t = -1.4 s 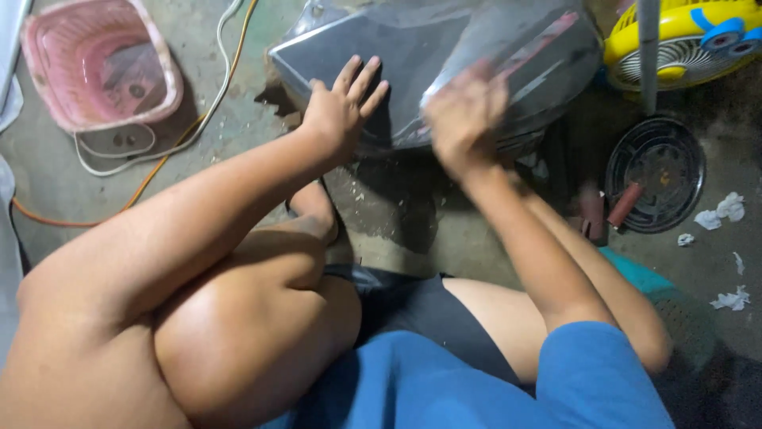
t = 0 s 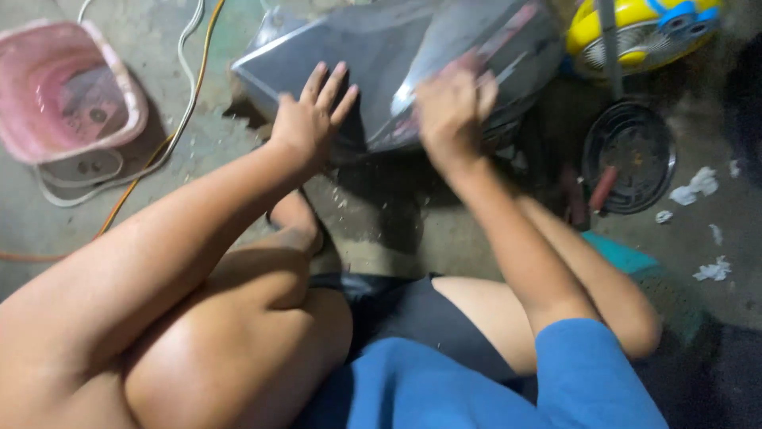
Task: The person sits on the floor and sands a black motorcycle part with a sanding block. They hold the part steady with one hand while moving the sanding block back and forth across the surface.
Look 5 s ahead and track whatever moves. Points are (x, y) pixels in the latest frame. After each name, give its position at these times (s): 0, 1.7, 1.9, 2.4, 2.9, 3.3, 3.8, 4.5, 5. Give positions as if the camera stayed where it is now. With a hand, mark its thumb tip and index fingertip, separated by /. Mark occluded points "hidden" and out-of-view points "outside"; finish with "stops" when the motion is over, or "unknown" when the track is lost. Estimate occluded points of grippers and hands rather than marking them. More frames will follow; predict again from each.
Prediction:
reddish-brown sandpaper sanding block: (460, 74) (432, 81) (508, 19) (471, 54) (513, 11) (511, 9) (492, 27) (464, 54) (483, 34)
left hand: (329, 139)/(353, 82) (328, 148)/(356, 87) (327, 147)/(355, 87) (330, 145)/(353, 86) (326, 134)/(361, 82) (334, 138)/(363, 78) (328, 125)/(359, 67) (324, 118)/(351, 65) (327, 131)/(351, 73)
right hand: (416, 101)/(408, 95) (403, 107)/(398, 106) (443, 57)/(445, 51) (428, 77)/(424, 53) (461, 29)/(462, 6) (473, 8)/outside unknown

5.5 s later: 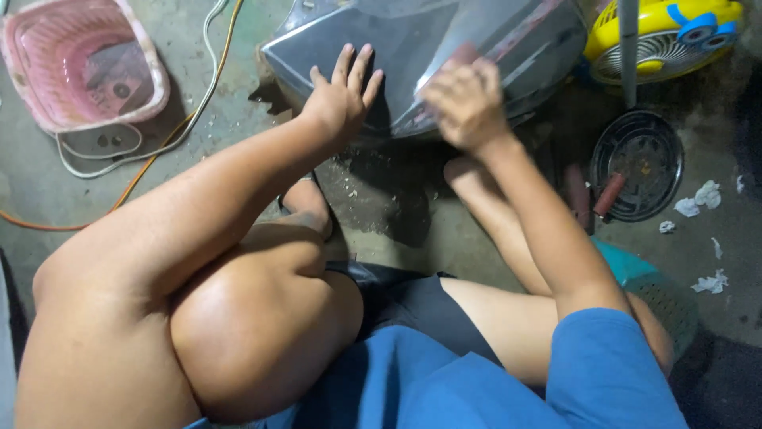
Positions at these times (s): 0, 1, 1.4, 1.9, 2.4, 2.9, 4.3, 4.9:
reddish-brown sandpaper sanding block: (458, 67) (477, 64) (509, 78) (470, 99) (474, 98) (475, 99) (443, 122) (449, 114)
left hand: (350, 113)/(376, 66) (353, 124)/(382, 73) (348, 125)/(383, 74) (355, 137)/(381, 73) (350, 141)/(382, 76) (350, 133)/(380, 78) (350, 146)/(379, 78) (353, 127)/(385, 75)
right hand: (437, 100)/(425, 83) (450, 94)/(439, 81) (539, 48)/(526, 39) (460, 76)/(484, 57) (456, 80)/(471, 80) (455, 84)/(467, 87) (438, 94)/(451, 102) (447, 89)/(458, 107)

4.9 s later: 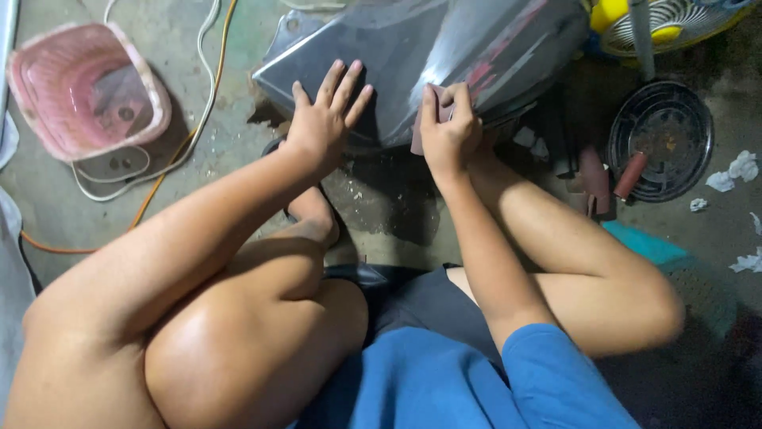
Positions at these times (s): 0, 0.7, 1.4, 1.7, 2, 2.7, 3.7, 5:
reddish-brown sandpaper sanding block: (433, 117) (454, 93) (427, 124) (434, 120) (430, 119) (438, 93) (441, 83) (448, 86)
right hand: (429, 92)/(442, 109) (450, 72)/(462, 85) (429, 87)/(442, 97) (434, 86)/(445, 96) (437, 83)/(447, 94) (437, 69)/(449, 88) (442, 61)/(448, 83) (447, 66)/(453, 89)

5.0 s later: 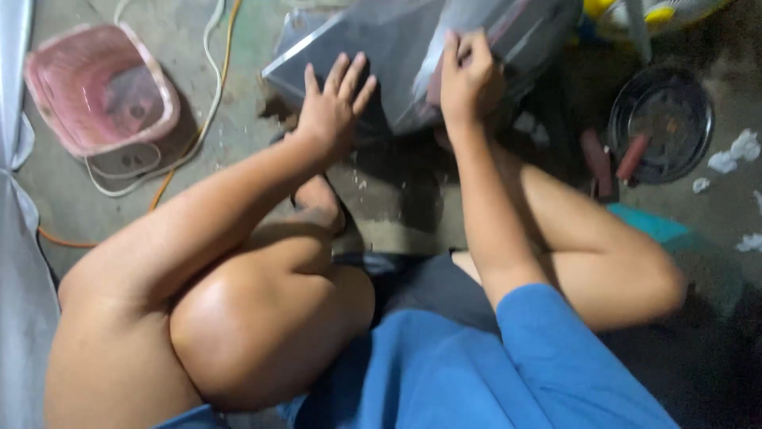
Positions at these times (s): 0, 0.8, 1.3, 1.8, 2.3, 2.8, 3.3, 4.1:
reddish-brown sandpaper sanding block: (448, 69) (425, 121) (459, 61) (438, 97) (460, 78) (510, 14) (461, 46) hidden
right hand: (446, 49)/(453, 72) (425, 85)/(435, 102) (446, 44)/(458, 61) (429, 70)/(443, 83) (453, 53)/(465, 64) outside (432, 36)/(451, 55) unknown

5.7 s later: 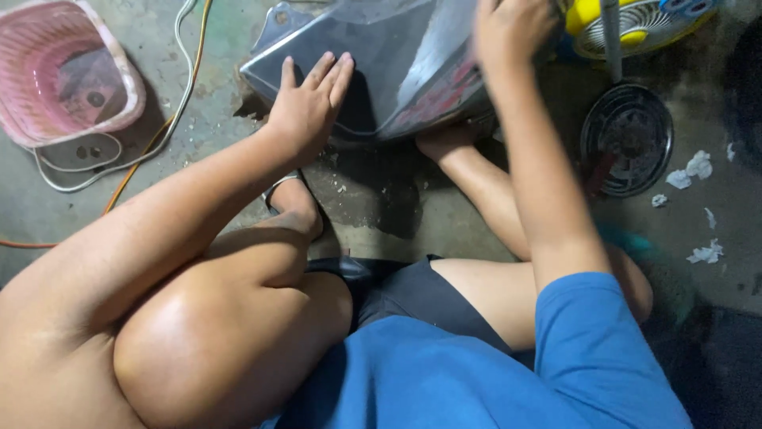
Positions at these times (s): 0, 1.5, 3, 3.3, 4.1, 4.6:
reddish-brown sandpaper sanding block: hidden (502, 27) (434, 112) (442, 103) (427, 110) (443, 107)

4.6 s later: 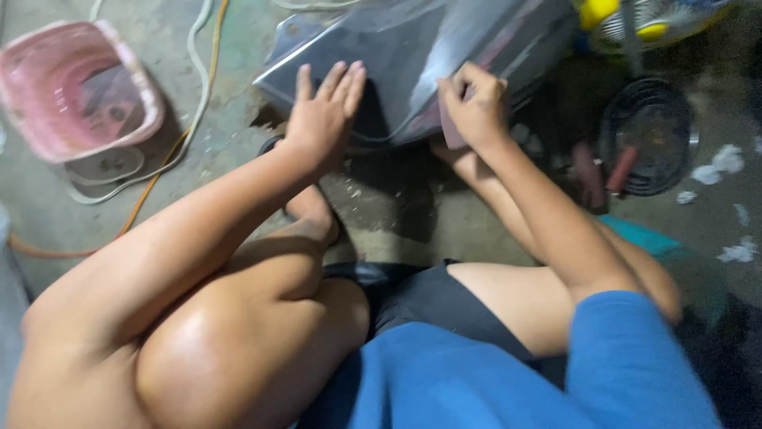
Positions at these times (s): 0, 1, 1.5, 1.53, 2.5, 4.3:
reddish-brown sandpaper sanding block: (455, 114) (446, 115) (441, 121) (433, 126) (403, 38) hidden
left hand: (335, 129)/(352, 67) (335, 128)/(355, 68) (329, 126)/(350, 66) (330, 127)/(350, 65) (278, 76)/(271, 29) (434, 95)/(410, 20)
right hand: (439, 79)/(455, 98) (435, 93)/(452, 106) (427, 80)/(444, 99) (419, 88)/(438, 104) (375, 54)/(406, 6) outside

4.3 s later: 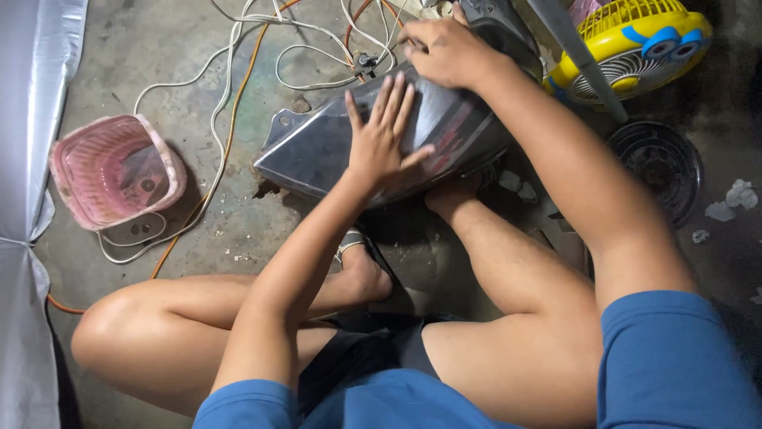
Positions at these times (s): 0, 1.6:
left hand: (437, 148)/(410, 86) (395, 205)/(381, 144)
right hand: (415, 48)/(404, 42) (446, 50)/(459, 47)

